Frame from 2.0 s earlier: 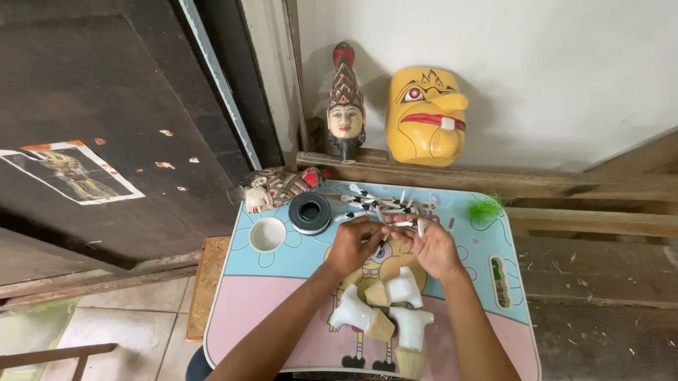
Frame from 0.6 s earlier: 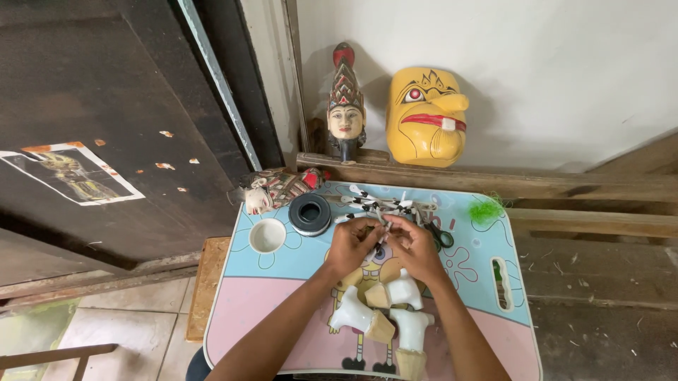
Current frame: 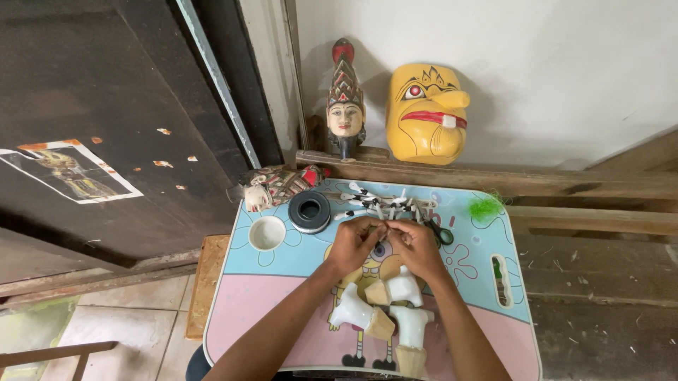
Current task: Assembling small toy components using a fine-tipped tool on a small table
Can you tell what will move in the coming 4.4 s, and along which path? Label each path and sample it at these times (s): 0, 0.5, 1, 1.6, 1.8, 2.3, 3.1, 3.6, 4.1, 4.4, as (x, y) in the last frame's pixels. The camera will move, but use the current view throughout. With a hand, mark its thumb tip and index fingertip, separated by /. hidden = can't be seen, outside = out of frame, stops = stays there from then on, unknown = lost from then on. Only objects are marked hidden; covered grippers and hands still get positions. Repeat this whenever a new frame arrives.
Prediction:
left hand: (384, 230)/(386, 227) (387, 232)/(390, 226) (385, 229)/(385, 228) (386, 228)/(386, 228) (385, 227)/(385, 227) (383, 223)/(382, 225) (382, 224)/(382, 226) (383, 224)/(383, 226) (385, 224)/(383, 230) (376, 218)/(382, 225)

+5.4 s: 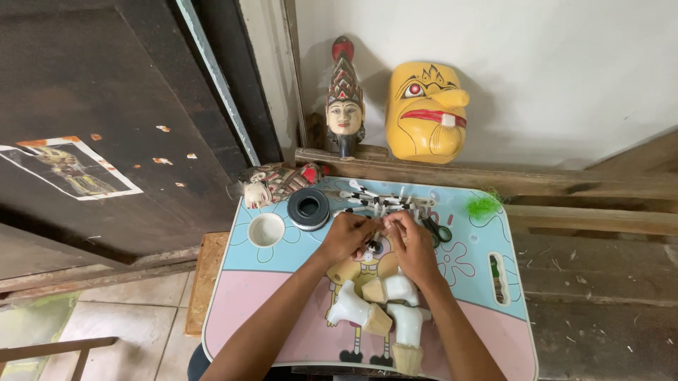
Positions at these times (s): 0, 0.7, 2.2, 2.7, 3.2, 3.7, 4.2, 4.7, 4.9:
left hand: (376, 224)/(369, 241) (378, 231)/(374, 235) (377, 231)/(373, 225) (382, 230)/(372, 223) (381, 231)/(372, 225) (378, 225)/(373, 220) (384, 231)/(384, 226) (378, 227)/(377, 226) (379, 228)/(378, 228)

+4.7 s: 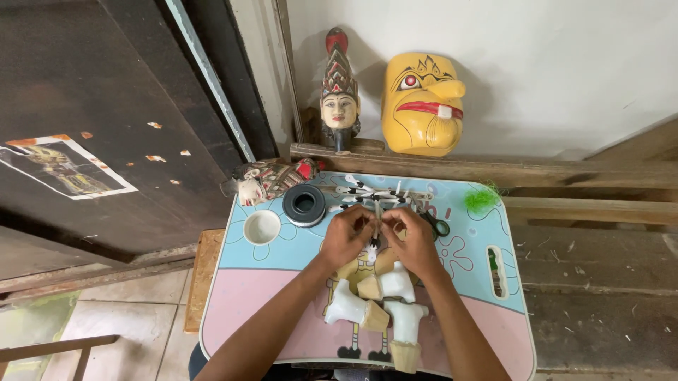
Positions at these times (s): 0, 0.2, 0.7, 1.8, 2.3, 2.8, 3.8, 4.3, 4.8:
left hand: (375, 223)/(374, 222) (375, 223)/(375, 224) (377, 223)/(378, 225) (377, 222)/(380, 221) (377, 222)/(378, 220) (375, 222)/(376, 222) (379, 224)/(379, 216) (380, 219)/(380, 214) (361, 213)/(372, 208)

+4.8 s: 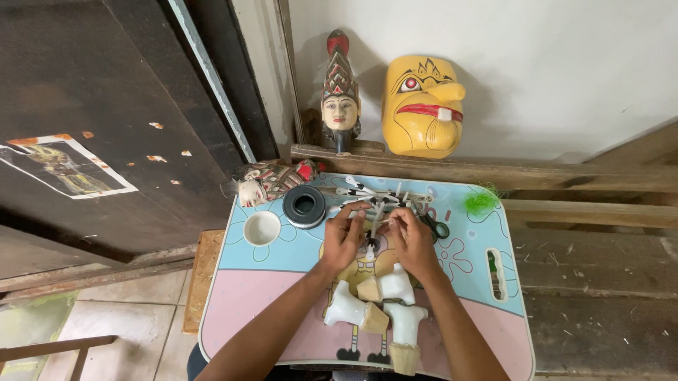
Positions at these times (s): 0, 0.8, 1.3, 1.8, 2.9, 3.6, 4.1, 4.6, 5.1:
white jointed puppet arm with black bands: (375, 224) (380, 223) (379, 225) (379, 225) (368, 214) stops
dark-handled scissors: (432, 224) (432, 224) (432, 224) (432, 224) (432, 224) (432, 224) (427, 222) (434, 221) (393, 250)
left hand: (361, 214)/(372, 209) (378, 227)/(383, 220) (382, 227)/(382, 220) (383, 224)/(384, 220) (378, 220)/(378, 216) (374, 217)/(368, 214) (372, 218)/(367, 216) (372, 215)/(364, 216) (373, 215)/(367, 209)
right hand: (392, 221)/(391, 220) (395, 217)/(392, 218) (396, 216)/(391, 219) (397, 217)/(395, 215) (417, 206)/(416, 204) (425, 207)/(424, 198) (436, 230)/(436, 216) (436, 229)/(438, 208) (397, 266)/(391, 214)

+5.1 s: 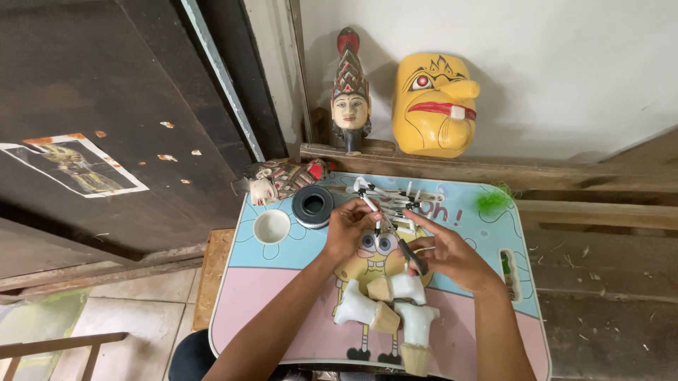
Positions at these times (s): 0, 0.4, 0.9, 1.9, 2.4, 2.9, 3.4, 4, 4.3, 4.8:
dark-handled scissors: (406, 250) (402, 249) (398, 245) (393, 240) (395, 238) (398, 240) (400, 240) stops
right hand: (410, 266)/(403, 213) (400, 261)/(397, 213) (394, 258)/(392, 215) (392, 252)/(389, 220) (396, 250)/(391, 222) (398, 251)/(392, 224) (398, 252)/(392, 225) (405, 243)/(394, 224) (404, 245)/(395, 224) (403, 252)/(395, 227)

